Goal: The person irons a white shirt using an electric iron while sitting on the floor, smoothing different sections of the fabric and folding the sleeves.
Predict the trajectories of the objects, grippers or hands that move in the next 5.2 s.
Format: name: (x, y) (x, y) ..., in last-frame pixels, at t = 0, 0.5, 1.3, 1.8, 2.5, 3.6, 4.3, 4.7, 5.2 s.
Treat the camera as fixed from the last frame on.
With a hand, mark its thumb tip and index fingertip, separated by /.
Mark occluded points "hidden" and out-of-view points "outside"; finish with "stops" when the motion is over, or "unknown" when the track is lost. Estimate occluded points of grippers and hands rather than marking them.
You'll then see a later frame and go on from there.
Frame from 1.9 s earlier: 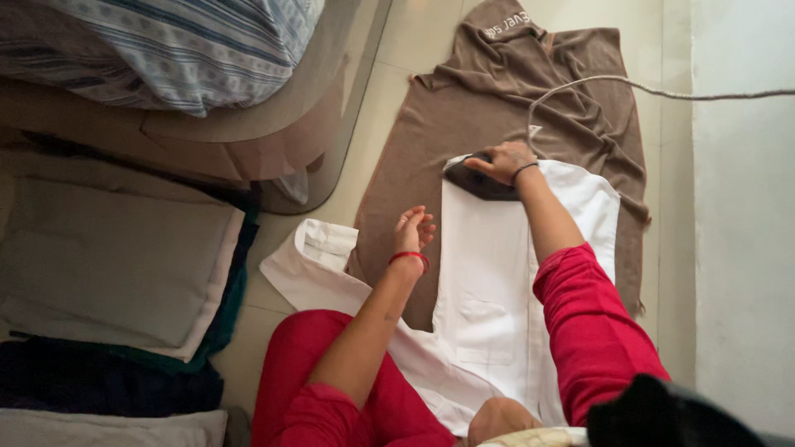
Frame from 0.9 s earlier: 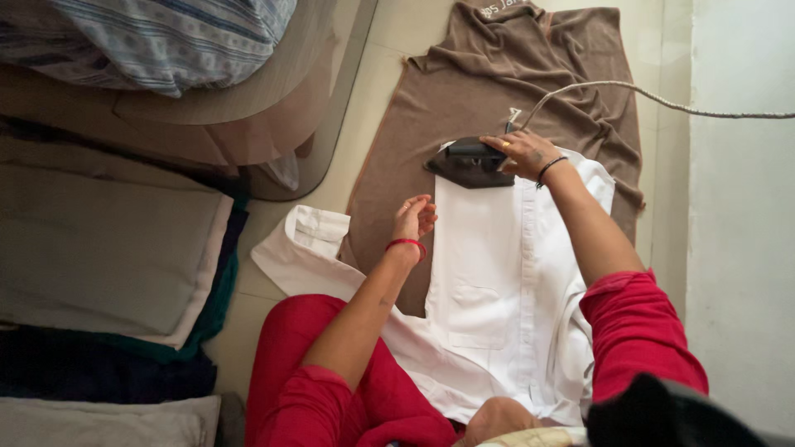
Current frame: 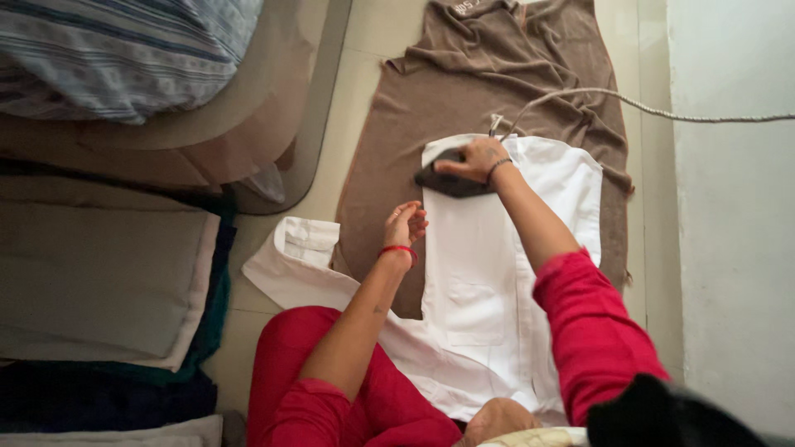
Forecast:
black electric iron: (456, 175) (461, 154) (457, 174) (453, 241) (477, 330) (466, 224) (443, 306) (453, 206) (453, 195)
left hand: (411, 207)/(415, 205) (416, 204)/(421, 204) (406, 212)/(404, 208) (419, 271)/(416, 270) (421, 310)/(408, 290) (398, 229)/(399, 226) (398, 228)/(404, 224) stops
right hand: (437, 170)/(463, 163) (443, 146)/(471, 140) (436, 159)/(460, 166) (430, 220)/(454, 228) (475, 302)/(482, 311) (469, 185)/(470, 203) (443, 273)/(448, 292) (449, 167)/(456, 186) (456, 156)/(459, 178)

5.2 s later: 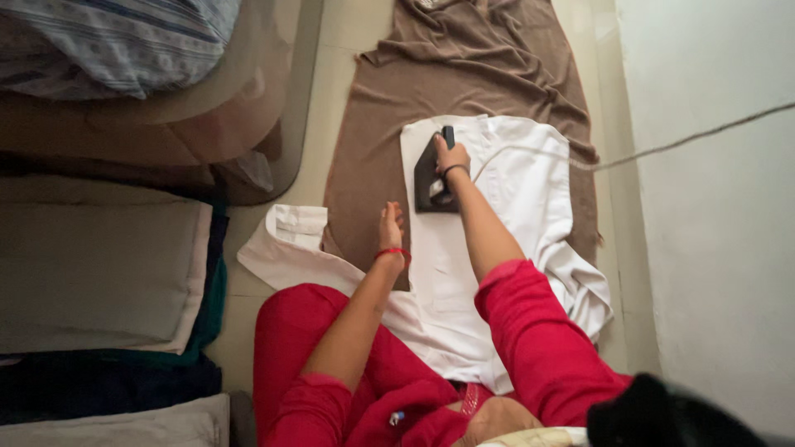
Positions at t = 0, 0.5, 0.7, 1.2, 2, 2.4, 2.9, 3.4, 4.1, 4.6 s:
black electric iron: (437, 174) (459, 199) (456, 167) (420, 182) (477, 296) (467, 271) (476, 326) (596, 195) (614, 209) (609, 217)
left hand: (388, 205)/(396, 204) (401, 215)/(406, 215) (408, 216)/(410, 216) (375, 208)/(386, 205) (407, 243)/(408, 244) (398, 244)/(401, 245) (409, 249)/(409, 255) (420, 265)/(406, 270) (421, 264)/(407, 267) (427, 292)/(404, 280)
right hand: (436, 136)/(441, 157) (475, 156)/(471, 178) (466, 125)/(466, 143) (410, 141)/(417, 162) (495, 261)/(491, 278) (464, 238)/(468, 249) (466, 300)/(473, 302) (582, 218)/(595, 212) (596, 222)/(614, 218) (564, 247)/(584, 241)

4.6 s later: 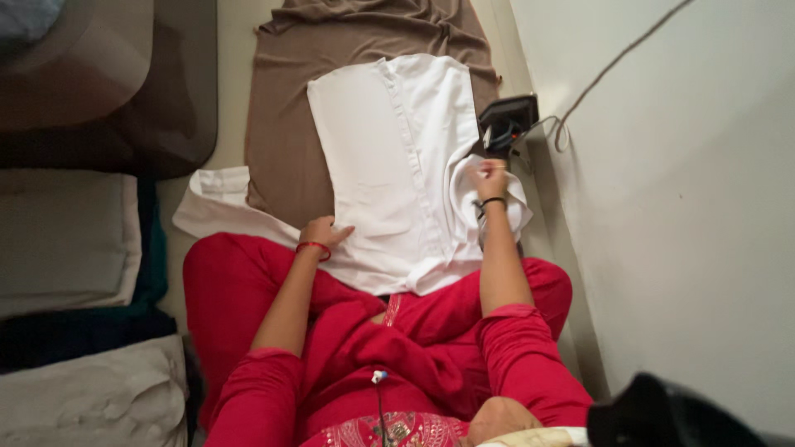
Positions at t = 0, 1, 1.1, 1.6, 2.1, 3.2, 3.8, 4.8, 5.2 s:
white long-sleeved shirt: (397, 178) (380, 184) (378, 184) (370, 174) (382, 175) (375, 203) (363, 230) outside (357, 114)
left hand: (351, 227)/(332, 223) (348, 192)/(341, 179) (313, 209)/(296, 199) (310, 222)/(304, 228) (343, 224)/(346, 223) (333, 221)/(311, 183) (285, 225)/(291, 206) (219, 19)/(224, 19) (269, 185)/(291, 174)
right hand: (468, 164)/(486, 156) (417, 211)/(417, 211) (410, 203)/(410, 203) (344, 172)/(336, 162) (385, 154)/(387, 149) (439, 196)/(452, 171) (438, 245)/(427, 237) outside (420, 208)/(422, 204)

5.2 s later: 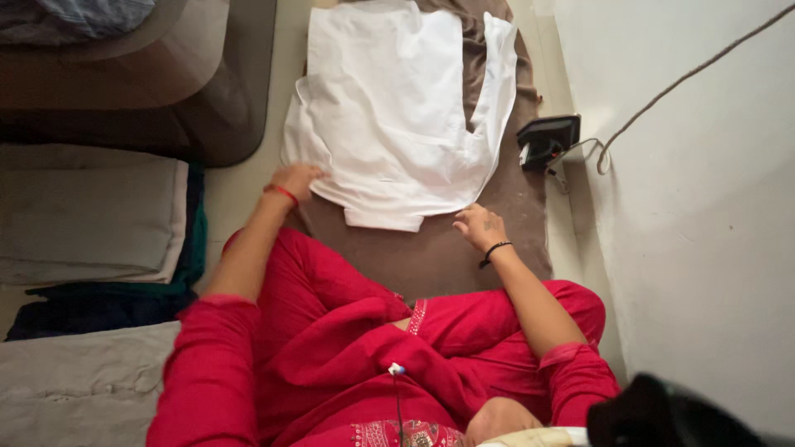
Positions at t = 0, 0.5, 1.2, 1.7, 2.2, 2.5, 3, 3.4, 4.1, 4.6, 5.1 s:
white long-sleeved shirt: (397, 118) (400, 120) (408, 129) (401, 130) (398, 133) (399, 131) (404, 137) (402, 134) (395, 150) stops
left hand: (305, 184)/(327, 174) (317, 174)/(315, 179) (316, 196)/(297, 192) (296, 176)/(287, 159) (341, 194)/(333, 176) (372, 246)/(382, 222) (374, 232)/(376, 230) (349, 177)/(356, 172) (301, 146)/(287, 127) (396, 221)/(395, 208) (373, 238)/(370, 227)
right hand: (455, 216)/(457, 212) (476, 195)/(482, 204) (519, 203)/(525, 206) (415, 247)/(407, 229) (427, 249)/(417, 223) (453, 237)/(448, 218) (488, 228)/(484, 228) (479, 195)/(473, 194) (448, 168)/(463, 149) (437, 215)/(444, 200) (433, 229)/(439, 203)

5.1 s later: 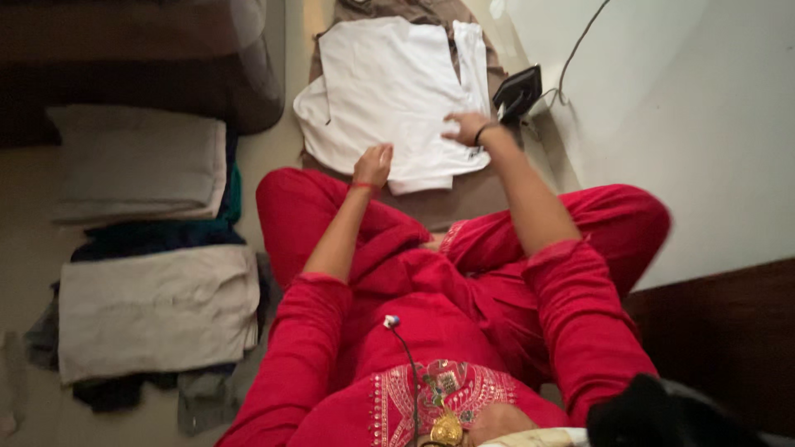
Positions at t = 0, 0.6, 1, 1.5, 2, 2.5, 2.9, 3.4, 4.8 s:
white long-sleeved shirt: (391, 106) (391, 106) (391, 106) (391, 106) (409, 121) (416, 122) (426, 126) stops
left hand: (392, 146)/(388, 142) (420, 129)/(402, 99) (393, 107)/(382, 86) (360, 89)/(353, 82) (349, 59)/(338, 48) (347, 57)/(336, 45) (348, 56)/(341, 43) (349, 57)/(342, 44) (359, 51)/(336, 39)
right hand: (442, 137)/(445, 120) (448, 113)/(449, 93) (428, 124)/(428, 108) (424, 100)/(429, 87) (459, 24)/(469, 18) outside outside outside (349, 17)/outside

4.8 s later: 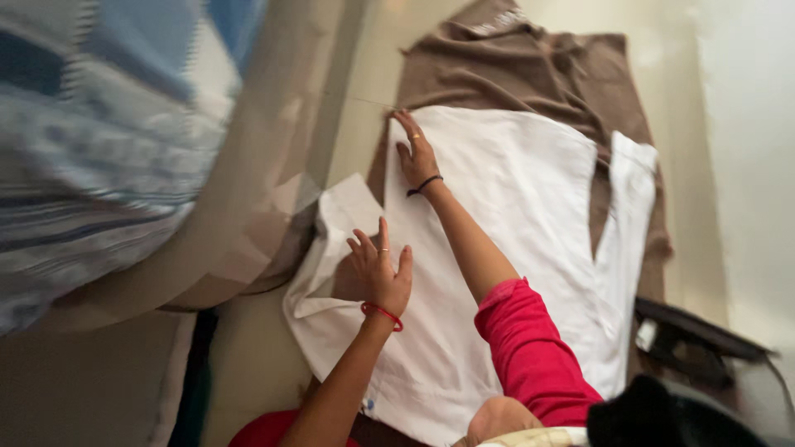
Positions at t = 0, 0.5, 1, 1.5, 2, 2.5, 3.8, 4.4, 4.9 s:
black electric iron: (689, 344) (689, 344) (689, 344) (689, 344) (689, 344) (689, 344) (538, 414) (548, 338) (550, 395)
white long-sleeved shirt: (478, 267) (463, 271) (456, 275) stops
left hand: (408, 247)/(377, 218) (418, 269)/(404, 235) (411, 264)/(403, 232) (414, 264)/(391, 227) (438, 320)/(431, 275) (450, 391)/(456, 342) (456, 424)/(463, 375) (451, 422)/(452, 369) (460, 416)/(456, 368)
right hand: (407, 144)/(403, 118) (603, 143)/(603, 137) (573, 95)/(581, 91) (491, 111)/(515, 89) (465, 199)/(482, 174) (573, 335)/(571, 329) (548, 380)/(549, 382) (556, 307)/(559, 316) (564, 363)/(565, 371)

